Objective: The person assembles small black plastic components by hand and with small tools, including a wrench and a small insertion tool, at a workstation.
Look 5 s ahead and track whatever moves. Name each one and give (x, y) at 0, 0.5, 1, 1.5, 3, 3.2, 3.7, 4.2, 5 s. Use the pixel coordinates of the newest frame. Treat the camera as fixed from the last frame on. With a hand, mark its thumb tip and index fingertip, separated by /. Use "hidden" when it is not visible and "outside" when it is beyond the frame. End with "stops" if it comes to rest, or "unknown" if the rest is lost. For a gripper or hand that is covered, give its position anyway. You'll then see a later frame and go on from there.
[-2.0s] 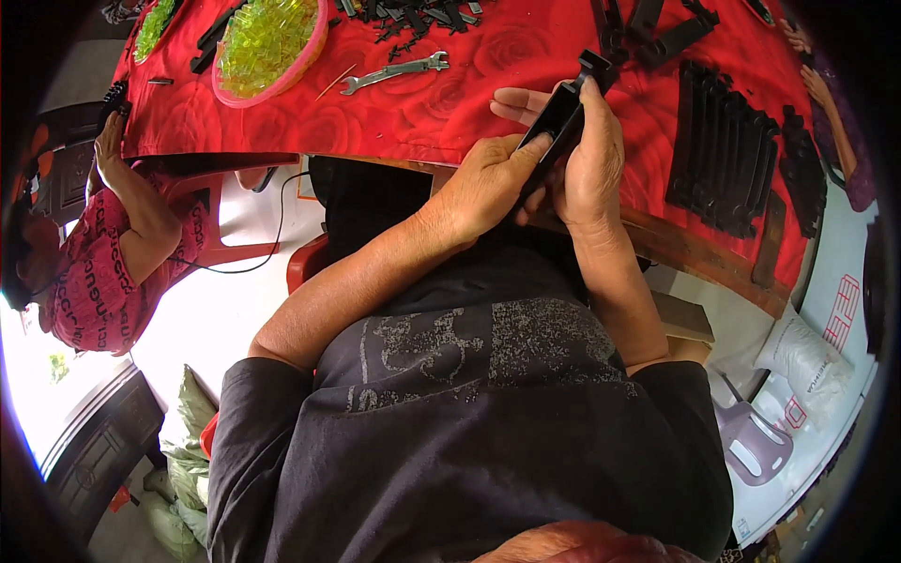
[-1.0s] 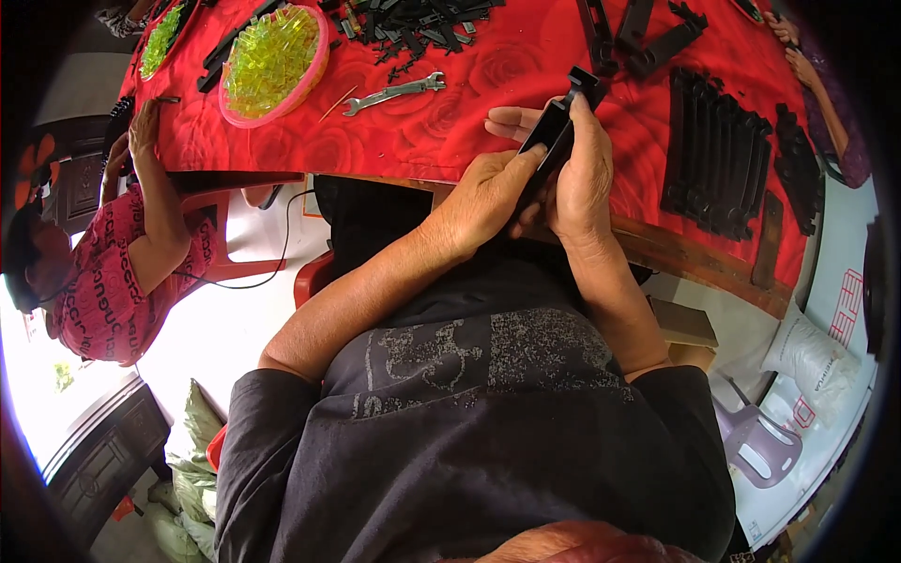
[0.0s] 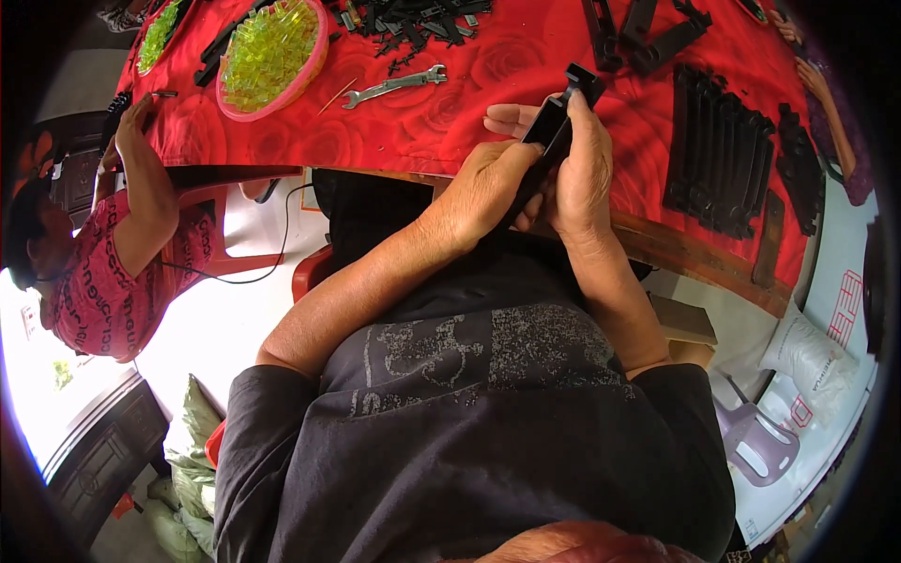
left hand: (532, 145)/(543, 195) (521, 146)/(542, 186) (529, 148)/(544, 185) (546, 158)/(553, 177) (546, 154)/(548, 189) (543, 150)/(545, 193) (538, 146)/(542, 198) (538, 144)/(540, 201) (531, 150)/(544, 193)
right hand: (588, 92)/(508, 112) (572, 95)/(502, 116) (583, 89)/(507, 110) (606, 86)/(536, 94) (612, 92)/(524, 107) (608, 93)/(520, 110) (596, 92)/(516, 115) (594, 90)/(515, 109) (579, 93)/(505, 128)

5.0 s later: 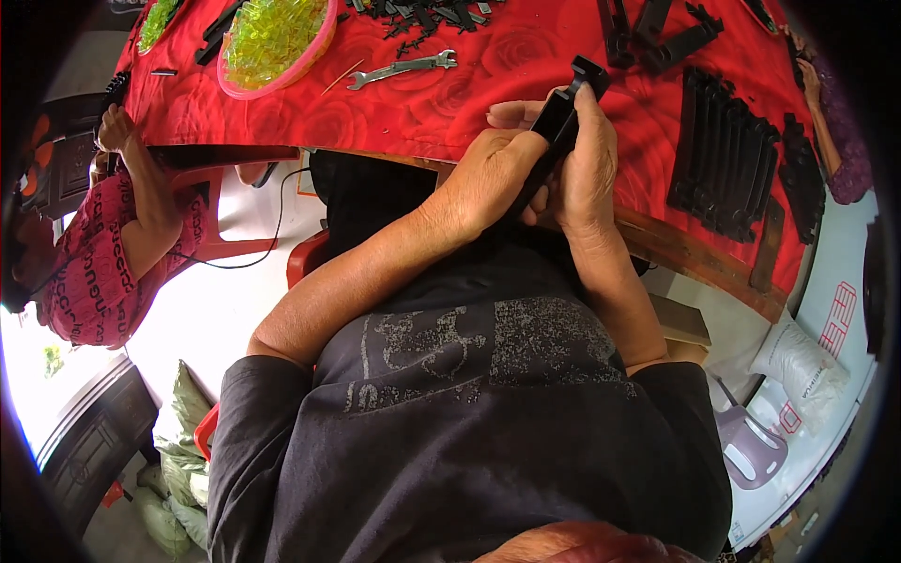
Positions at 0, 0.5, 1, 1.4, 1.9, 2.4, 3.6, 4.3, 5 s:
long black plastic housing: (552, 135) (548, 138) (546, 142) (547, 140) (571, 134) (563, 132) (567, 117) (558, 115) (559, 115)
silver open-end wrench: (403, 66) (403, 66) (403, 66) (403, 66) (403, 66) (403, 66) (403, 66) (408, 66) (420, 81)
left hand: (540, 141)/(551, 186) (537, 149)/(550, 189) (542, 164)/(544, 194) (540, 147)/(554, 187) (557, 156)/(557, 170) (556, 163)/(553, 166) (408, 46)/(400, 40) (406, 70)/(390, 65) (421, 90)/(402, 88)
right hand: (592, 87)/(514, 117) (591, 91)/(511, 122) (595, 95)/(513, 128) (592, 95)/(510, 124) (620, 85)/(568, 98) (624, 85)/(549, 83) (609, 81)/(547, 82) (587, 84)/(533, 78) (586, 83)/(534, 77)

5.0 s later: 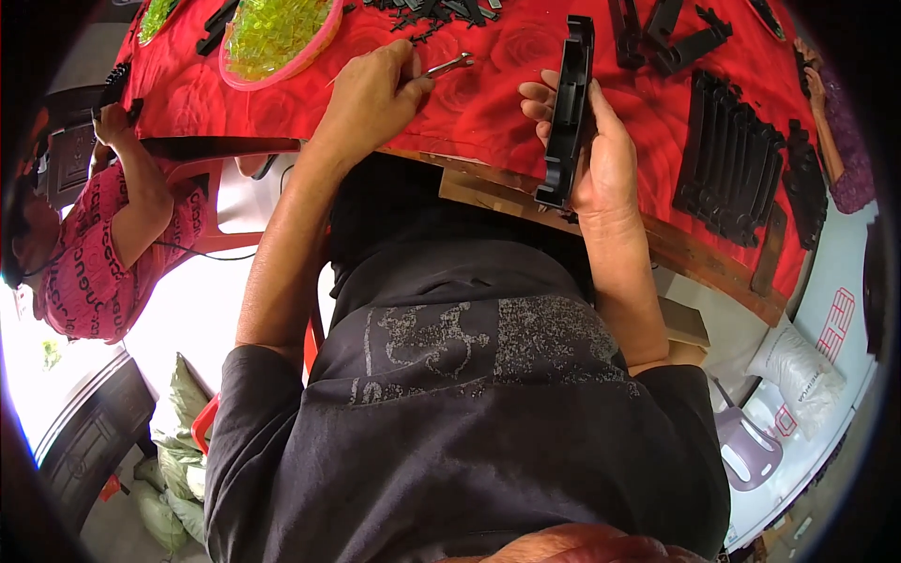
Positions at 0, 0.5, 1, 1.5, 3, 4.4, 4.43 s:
long black plastic housing: (567, 113) (567, 110) (564, 111) (560, 127) (538, 132) (548, 136) (548, 137)
silver open-end wrench: (427, 75) (443, 76) (454, 72) (446, 85) (492, 123) (529, 135) (530, 136)
left hand: (427, 84)/(407, 81) (443, 83)/(428, 81) (454, 82)/(443, 82) (454, 97)/(456, 85) (481, 128)/(498, 116) (487, 123)/(517, 121) (488, 124)/(516, 122)
right hand: (596, 82)/(543, 74) (598, 79)/(545, 71) (596, 81)/(545, 76) (568, 123)/(540, 102) (584, 142)/(597, 124) (573, 145)/(582, 135) (572, 146)/(582, 135)

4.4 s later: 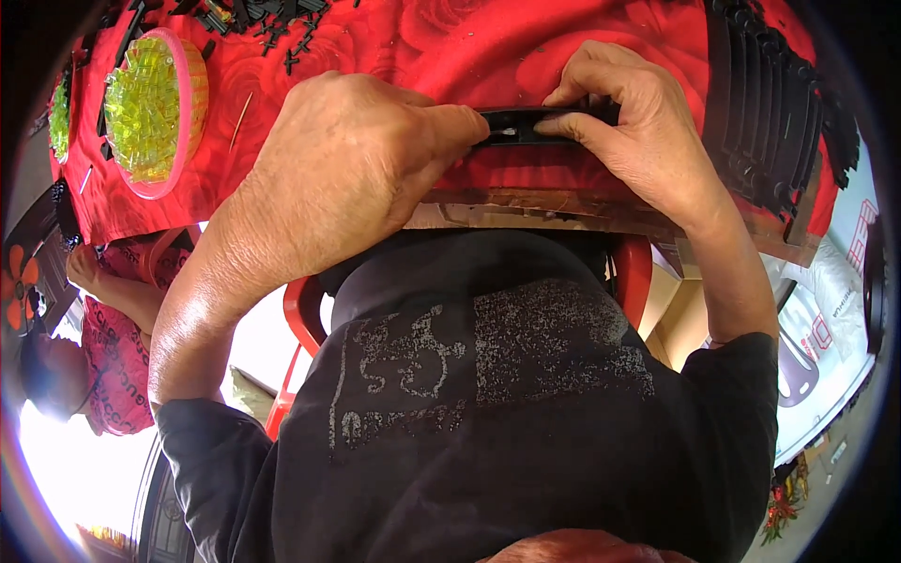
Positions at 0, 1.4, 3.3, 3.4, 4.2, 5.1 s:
left hand: (428, 145)/(467, 125) (441, 155)/(470, 128) (446, 157)/(468, 127) (447, 155)/(467, 126) (434, 176)/(478, 131) (458, 169)/(477, 151)
right hand: (556, 121)/(567, 105) (554, 121)/(562, 104) (542, 116)/(563, 102) (542, 116)/(563, 102) (535, 120)/(562, 109) (534, 119)/(562, 108)

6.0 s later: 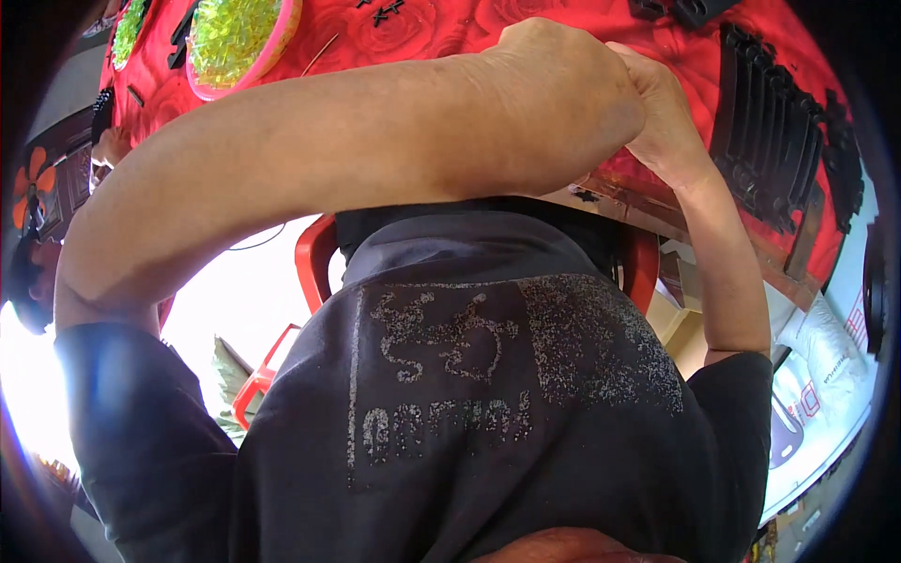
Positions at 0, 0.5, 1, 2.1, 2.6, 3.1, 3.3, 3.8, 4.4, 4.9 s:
long black plastic housing: (551, 105) (546, 100) (549, 104) (629, 28) (641, 36) (667, 70) (662, 68) (623, 74) (589, 102) (611, 99)
left hand: (551, 140)/(572, 125) (472, 27)/(468, 27) (400, 44)/(407, 23) (397, 43)/(398, 28) (397, 42)/(399, 28) (397, 41)/(398, 28) (396, 40)/(397, 30) (412, 40)/(412, 25) (577, 124)/(582, 76) (602, 129)/(611, 64)
right hand: (581, 100)/(589, 90) (564, 101)/(586, 94) (572, 104)/(591, 94) (644, 57)/(642, 33) (659, 64)/(663, 42) (671, 68)/(666, 49) (682, 75)/(663, 39) (656, 80)/(629, 40) (594, 111)/(577, 52) (628, 119)/(626, 51)

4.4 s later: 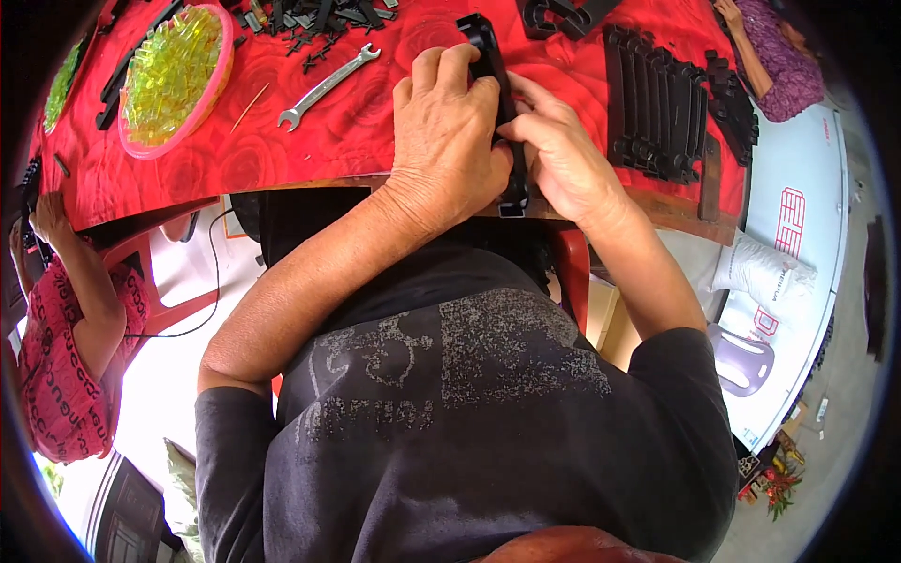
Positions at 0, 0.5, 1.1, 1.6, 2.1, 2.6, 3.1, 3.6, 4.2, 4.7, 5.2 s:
long black plastic housing: (504, 113) (521, 106) (698, 102) (692, 107) (695, 107) stops
long black plastic housing: (591, 11) (591, 11) (591, 11) (591, 11) (591, 11) (591, 11) (584, 1) outside (537, 25) (468, 66) (452, 75)
left hand: (491, 138)/(491, 94) (515, 136)/(516, 79) (452, 120)/(444, 83) (453, 120)/(443, 90) (452, 114)/(443, 92) (456, 113)/(446, 98) (451, 114)/(447, 94) (449, 117)/(445, 96) (450, 115)/(449, 95) (454, 105)/(446, 91) (445, 95)/(441, 88)
right hand: (506, 122)/(483, 75) (533, 124)/(523, 67) (694, 109)/(706, 85) (680, 101)/(710, 95) (687, 102)/(706, 101) outside outside (597, 2)/outside (559, 33)/outside (481, 66)/(483, 24) (461, 84)/(455, 41)

